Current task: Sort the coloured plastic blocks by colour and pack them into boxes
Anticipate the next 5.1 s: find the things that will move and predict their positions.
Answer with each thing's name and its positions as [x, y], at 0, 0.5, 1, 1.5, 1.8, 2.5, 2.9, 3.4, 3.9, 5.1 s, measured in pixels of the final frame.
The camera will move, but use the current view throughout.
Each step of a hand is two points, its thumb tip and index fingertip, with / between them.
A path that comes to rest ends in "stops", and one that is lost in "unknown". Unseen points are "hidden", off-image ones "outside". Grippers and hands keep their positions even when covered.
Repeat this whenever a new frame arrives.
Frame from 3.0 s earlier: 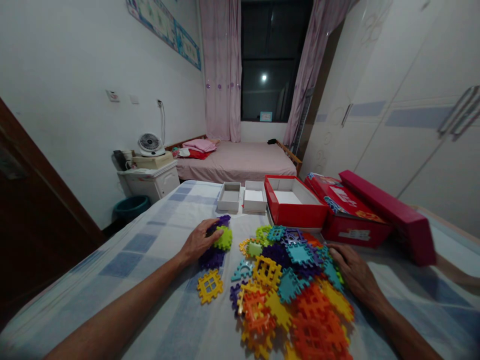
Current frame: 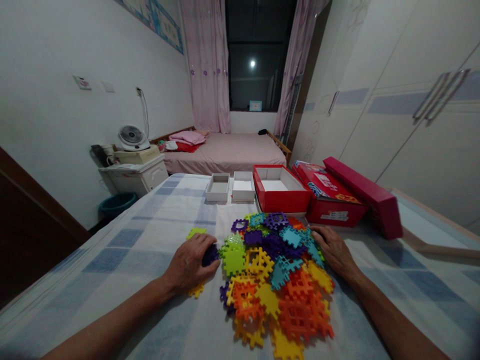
dark purple lattice block: [210, 255] [221, 237] [242, 252] stops
yellow window block: [197, 289] [197, 289] [197, 289] [201, 276] [204, 268] [242, 268] [242, 268] [242, 268] [241, 261] [215, 270]
solid lime green block: [197, 234] [197, 234] [197, 234] [197, 234] [197, 234] [202, 237] [206, 235] [239, 228] [261, 237] [261, 237]
left hand: [215, 260]/[218, 246] [232, 237]/[231, 226] [204, 301]/[218, 242] [199, 286]/[208, 275] [206, 276]/[213, 265] [205, 242]/[205, 230] [208, 240]/[208, 230] [244, 238]/[241, 215] outside/[284, 301] [236, 199]/[240, 199]

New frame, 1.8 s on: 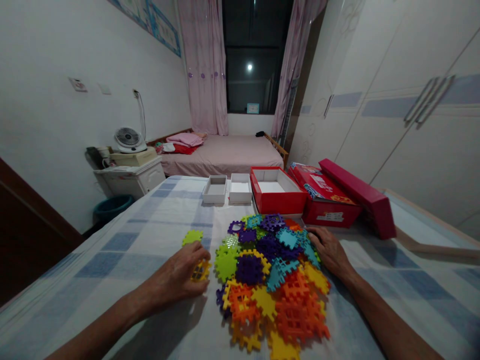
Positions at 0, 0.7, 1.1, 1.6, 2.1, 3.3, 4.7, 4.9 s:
yellow window block: [200, 271] [239, 270] [239, 270] [239, 270] [238, 263] [211, 273] stops
solid lime green block: [192, 238] [198, 239] [202, 237] [234, 230] [256, 238] stops
left hand: [202, 279]/[209, 267] [201, 245]/[201, 232] [205, 242]/[205, 233] [241, 240]/[238, 217] outside/[280, 303] [233, 201]/[237, 201] [226, 215]/[227, 219] [227, 215]/[227, 220]
right hand: [310, 234]/[304, 232] [310, 234]/[304, 232] [310, 234]/[305, 232] [310, 234]/[305, 232] [310, 234]/[305, 232] [316, 229]/[306, 231] [309, 240]/[308, 243] [307, 243]/[304, 240]

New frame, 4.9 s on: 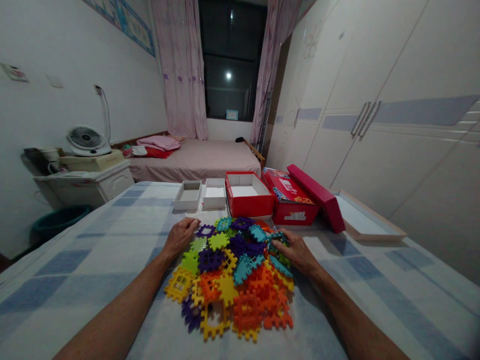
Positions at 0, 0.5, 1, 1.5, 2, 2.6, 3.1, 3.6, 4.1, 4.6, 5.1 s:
teal lattice block: [257, 233] [257, 233] [260, 235] [274, 237] [283, 241] [282, 267] [327, 250] [328, 257] stops
teal frame block: hidden hidden hidden hidden hidden hidden [282, 264] [276, 263] [282, 259] [269, 238] [265, 246]
right hand: [274, 242]/[273, 240] [284, 233]/[282, 233] [263, 234]/[258, 229] [277, 231]/[279, 237] [285, 237]/[285, 242] [285, 261]/[282, 262] [330, 247]/[325, 241] [282, 272]/[274, 264] [285, 244]/[286, 257] [267, 241]/[268, 243] [267, 243]/[266, 242]

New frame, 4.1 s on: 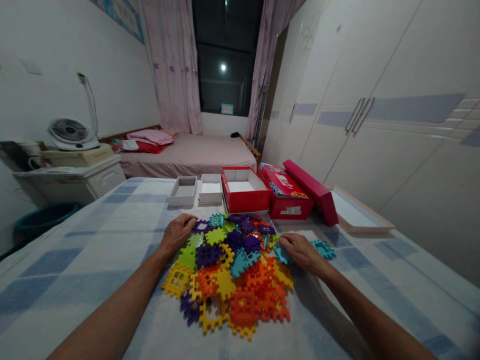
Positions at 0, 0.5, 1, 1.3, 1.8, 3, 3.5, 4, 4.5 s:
teal frame block: [279, 252] [266, 232] [263, 240] [269, 236] [319, 235] [311, 234] stops
right hand: [282, 238]/[282, 250] [264, 235]/[265, 238] [264, 237]/[263, 236] [271, 233]/[270, 232] [326, 230]/[324, 229] [331, 249]/[339, 239] [326, 254]/[334, 240] [280, 248]/[274, 234] [255, 241]/[249, 241]

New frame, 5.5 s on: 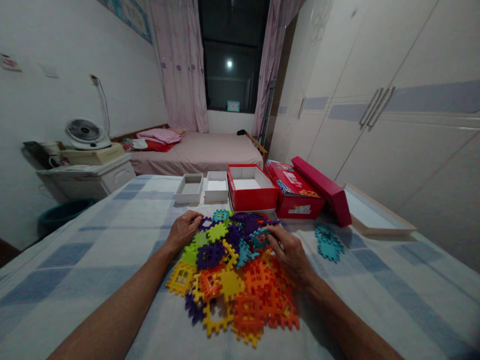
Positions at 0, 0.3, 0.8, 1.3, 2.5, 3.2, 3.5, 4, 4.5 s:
bunch of teal blocks: [251, 247] [250, 253] [254, 244] [252, 256] [299, 237] [321, 240] stops
right hand: [270, 236]/[263, 231] [257, 247]/[261, 255] [261, 241]/[256, 232] [253, 250]/[254, 253] [297, 230]/[296, 229] [268, 227]/[262, 220] [247, 233]/[245, 230] [246, 224]/[243, 219] [245, 222]/[242, 217]

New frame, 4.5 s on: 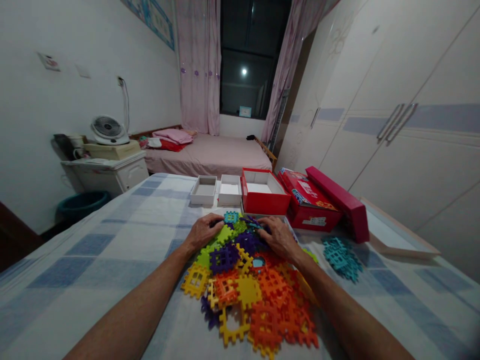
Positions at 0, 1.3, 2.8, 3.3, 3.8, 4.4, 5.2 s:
solid yellow block: [307, 289] [311, 266] [296, 258] hidden hidden hidden hidden
left hand: [224, 223]/[225, 220] [223, 224]/[224, 223] [225, 227]/[225, 228] [225, 227]/[224, 228] [225, 226]/[224, 229] [225, 226]/[224, 230] [253, 253]/[258, 253]
right hand: [259, 229]/[256, 223] [315, 259]/[315, 266] [290, 233]/[284, 231] [274, 245]/[271, 235] [287, 236]/[284, 230] [253, 229]/[258, 224] [268, 225]/[264, 212]

